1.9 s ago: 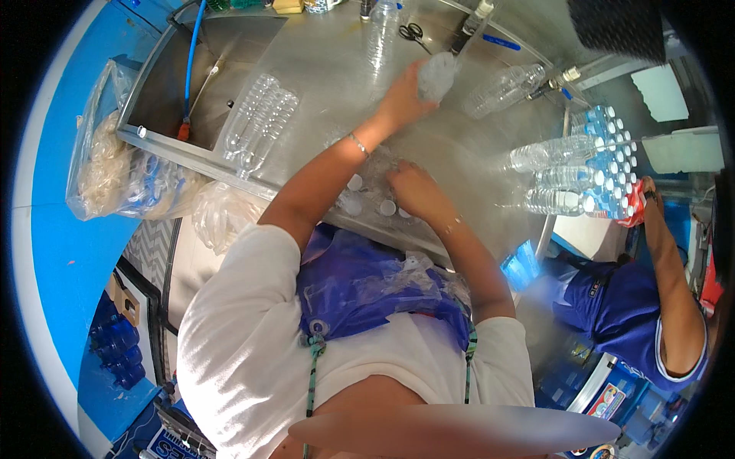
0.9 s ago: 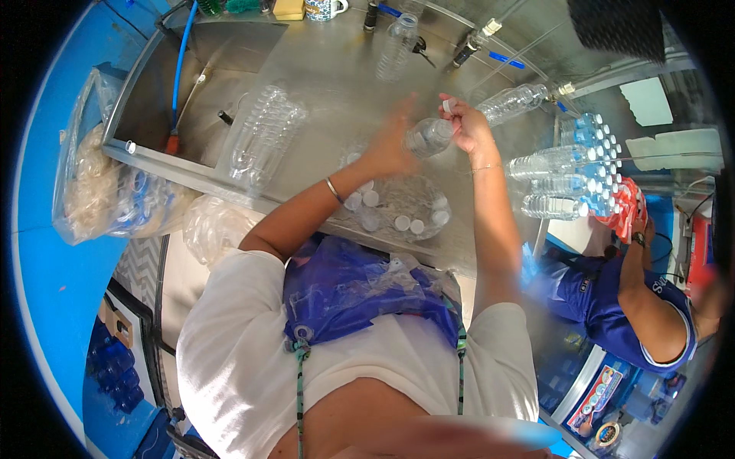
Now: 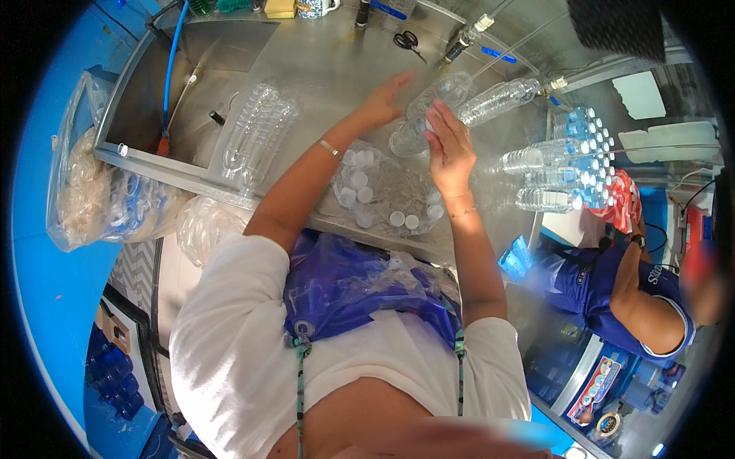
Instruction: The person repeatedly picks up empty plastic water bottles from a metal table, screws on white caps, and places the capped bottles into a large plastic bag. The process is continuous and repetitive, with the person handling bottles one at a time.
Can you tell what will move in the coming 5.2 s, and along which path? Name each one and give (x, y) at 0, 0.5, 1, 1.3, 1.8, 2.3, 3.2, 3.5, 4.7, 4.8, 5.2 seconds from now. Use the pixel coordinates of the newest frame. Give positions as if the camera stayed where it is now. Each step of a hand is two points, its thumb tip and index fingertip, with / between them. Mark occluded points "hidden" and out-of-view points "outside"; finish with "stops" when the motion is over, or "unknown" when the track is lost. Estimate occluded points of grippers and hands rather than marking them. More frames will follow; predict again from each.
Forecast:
clear plastic bottle: (411, 135) (391, 91) (369, 70) (370, 70) (387, 86) (417, 163) (467, 190) (489, 165) (525, 218) (532, 225) (547, 212)
clear plastic bottle: (441, 98) (449, 95) (456, 130) (493, 141) (443, 102) stops
white bottle cap: (414, 84) (397, 74) (373, 48) (375, 48) (407, 53) (467, 126) (528, 191) (534, 167) (564, 228) (565, 232) (577, 217)
left hand: (409, 119)/(416, 82) (395, 117)/(369, 79) (383, 94)/(354, 58) (381, 94)/(351, 61) (391, 117)/(374, 78) (419, 198)/(430, 168) (452, 218)/(460, 176) (486, 190)/(488, 153) (506, 224)/(516, 186) (510, 215)/(519, 176) (526, 202)/(532, 163)
right hand: (434, 131)/(434, 109) (451, 89)/(476, 71) (457, 110)/(424, 116) (490, 102)/(455, 105) (443, 92)/(475, 79) (473, 125)/(461, 111) (522, 166)/(513, 174) (533, 224)/(531, 219) (505, 220)/(530, 225) (515, 222)/(539, 228) (528, 210)/(546, 219)

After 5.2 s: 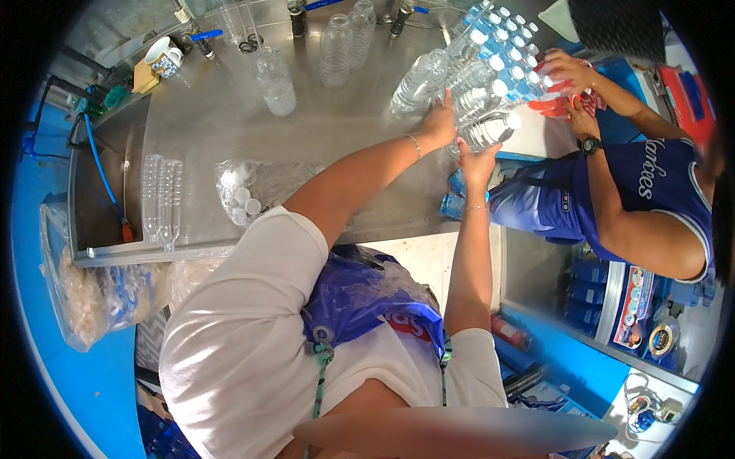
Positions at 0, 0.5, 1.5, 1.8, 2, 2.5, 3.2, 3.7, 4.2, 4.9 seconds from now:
clear plastic bottle: (419, 83) (419, 83) (419, 83) (419, 83) (419, 83) (422, 80) (386, 72) (386, 72) (377, 68) (385, 72)
clear plastic bottle: (171, 202) (171, 202) (232, 136) (271, 119) (270, 115) (262, 121) (310, 125) (402, 104) (414, 95) (430, 75)
white bottle cap: hidden hidden (305, 211) (376, 147) (450, 113) (437, 106) (420, 98) (434, 99) (425, 79) (406, 43)
left hand: (456, 132)/(443, 88) (426, 146)/(431, 119) (213, 134)/(223, 126) (257, 130)/(272, 125) (257, 134)/(266, 126) (274, 141)/(248, 105) (317, 160)/(303, 117) (411, 122)/(397, 88) (428, 100)/(427, 77) (397, 127)/(399, 97)
right hand: (457, 140)/(487, 141) (462, 136)/(489, 131) (302, 210)/(297, 202) (373, 147)/(369, 143) (432, 110)/(440, 102) (412, 88)/(435, 83) (419, 91)/(414, 87) (436, 96)/(428, 90) (394, 44)/(394, 28) (427, 69)/(454, 54)

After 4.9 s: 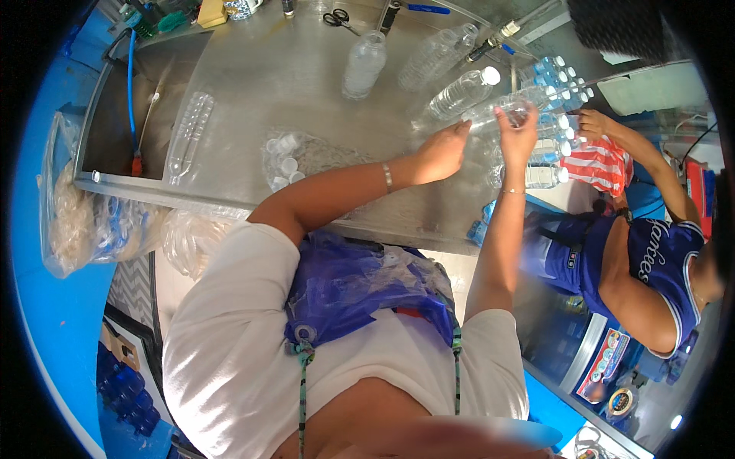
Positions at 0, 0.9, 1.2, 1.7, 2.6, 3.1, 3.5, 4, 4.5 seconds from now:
clear plastic bottle: (364, 65) (364, 65) (364, 65) (364, 65) (364, 65) (364, 65) (371, 58) (375, 56) (381, 58)
clear plastic bottle: (462, 94) (462, 94) (462, 94) (456, 97) (401, 167) (438, 161) (520, 151) stops
clear plastic bottle: (501, 112) (483, 141) (495, 115) stops
white bottle cap: (490, 76) (490, 76) (490, 76) (483, 77) (470, 120) (486, 152) (566, 136) (561, 148) (561, 148)
left hand: (456, 148)/(466, 121) (348, 120)/(358, 107) (357, 125)/(366, 113) (399, 144)/(405, 117) (394, 198)/(411, 166) (411, 176)/(419, 128) (379, 78)/(354, 33) (378, 83)/(356, 41) (377, 85)/(360, 39)
right hand: (500, 106)/(526, 100) (513, 123)/(517, 123) (491, 110)/(520, 110) (472, 72)/(480, 57) (465, 118)/(461, 124) (475, 138)/(481, 147) (545, 133)/(555, 141) (353, 205)/(349, 191) (362, 212)/(357, 201)

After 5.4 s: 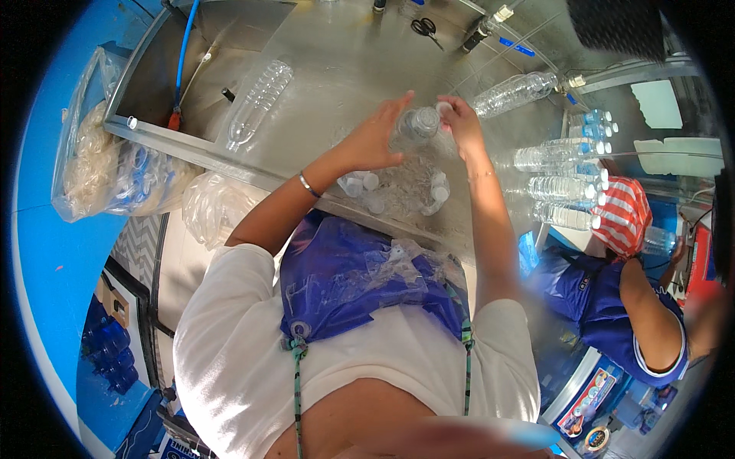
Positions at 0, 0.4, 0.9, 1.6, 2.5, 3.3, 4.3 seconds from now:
clear plastic bottle: (413, 129) (413, 130) (413, 130) (404, 130) (384, 71) (385, 69) (427, 183)
clear plastic bottle: (260, 103) (265, 92) (420, 70) (460, 87) (454, 118) (458, 91) (455, 86)
white bottle cap: (443, 110) (439, 102) (449, 98) hidden (395, 50) (400, 48) (505, 137)
left hand: (400, 150)/(407, 97) (271, 99)/(273, 65) (414, 59)/(414, 60) (415, 94)/(427, 81) (385, 97)/(372, 60) (392, 98)/(372, 59) (432, 197)/(451, 184)
right hand: (443, 110)/(440, 102) (441, 94)/(439, 87) (452, 97)/(444, 88) (405, 129)/(409, 103) (472, 74)/(456, 85) (452, 78)/(483, 72) (519, 126)/(499, 110)

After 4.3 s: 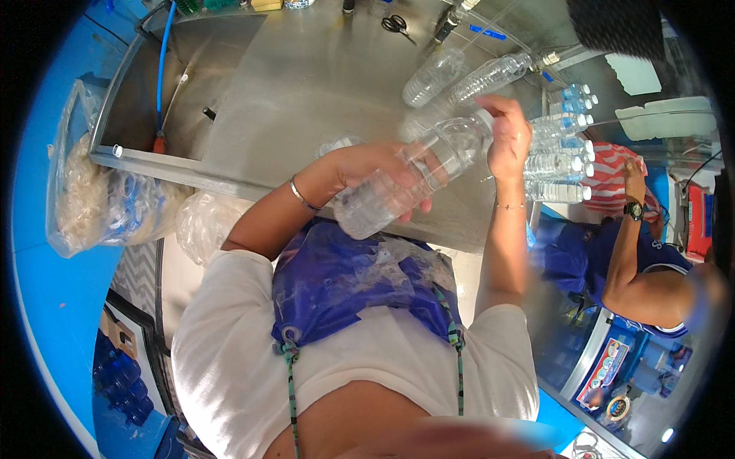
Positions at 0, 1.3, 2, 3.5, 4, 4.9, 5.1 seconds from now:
clear plastic bottle: (413, 174) (467, 142) (520, 101) hidden hidden hidden hidden
white bottle cap: (485, 119) (504, 128) (536, 88) hidden hidden hidden hidden
large translucent plastic bag of bottles: (209, 225) (209, 225) (209, 225) (210, 247) (212, 244) (136, 292) (131, 305)
left hand: (420, 187)/(438, 172) (457, 171)/(451, 121) (510, 118)/(503, 91) (234, 255)/(236, 252) (236, 284)/(216, 279) (63, 300)/(66, 288) (56, 311)/(57, 297)
right hand: (497, 107)/(475, 94) (493, 123)/(498, 123) (480, 187)/(486, 174) (249, 276)/(241, 268) (218, 236)/(220, 234) (113, 282)/(91, 233) (131, 318)/(106, 270)

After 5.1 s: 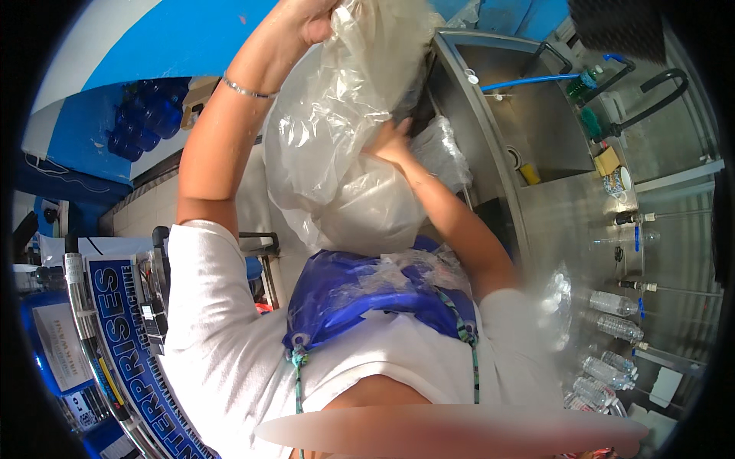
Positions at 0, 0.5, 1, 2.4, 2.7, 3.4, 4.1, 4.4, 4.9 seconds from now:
clear plastic bottle: (611, 373) (611, 373) (611, 373) (611, 373) (611, 373) (607, 372) (603, 347) (605, 339) (601, 324)
clear plastic bottle: hidden hidden hidden (549, 128) (625, 258) (573, 382) (588, 379) (593, 368) (599, 372)
large translucent plastic bag of bottles: (350, 138) (380, 33) (519, 87) (525, 116) (555, 120) (565, 144) stops
left hand: (342, 14)/(362, 19) outside outside (538, 84)/(559, 90) (551, 114)/(560, 123) (585, 367)/(604, 359) (582, 347)/(602, 332) (582, 342)/(601, 324) (578, 326)/(596, 306)
right hand: (347, 144)/(392, 98) outside (587, 74)/(598, 53) (559, 154)/(568, 132) (615, 261)/(641, 275) (571, 381)/(565, 391) (585, 373)/(580, 383) (590, 361)/(585, 370) (602, 365)/(608, 383)

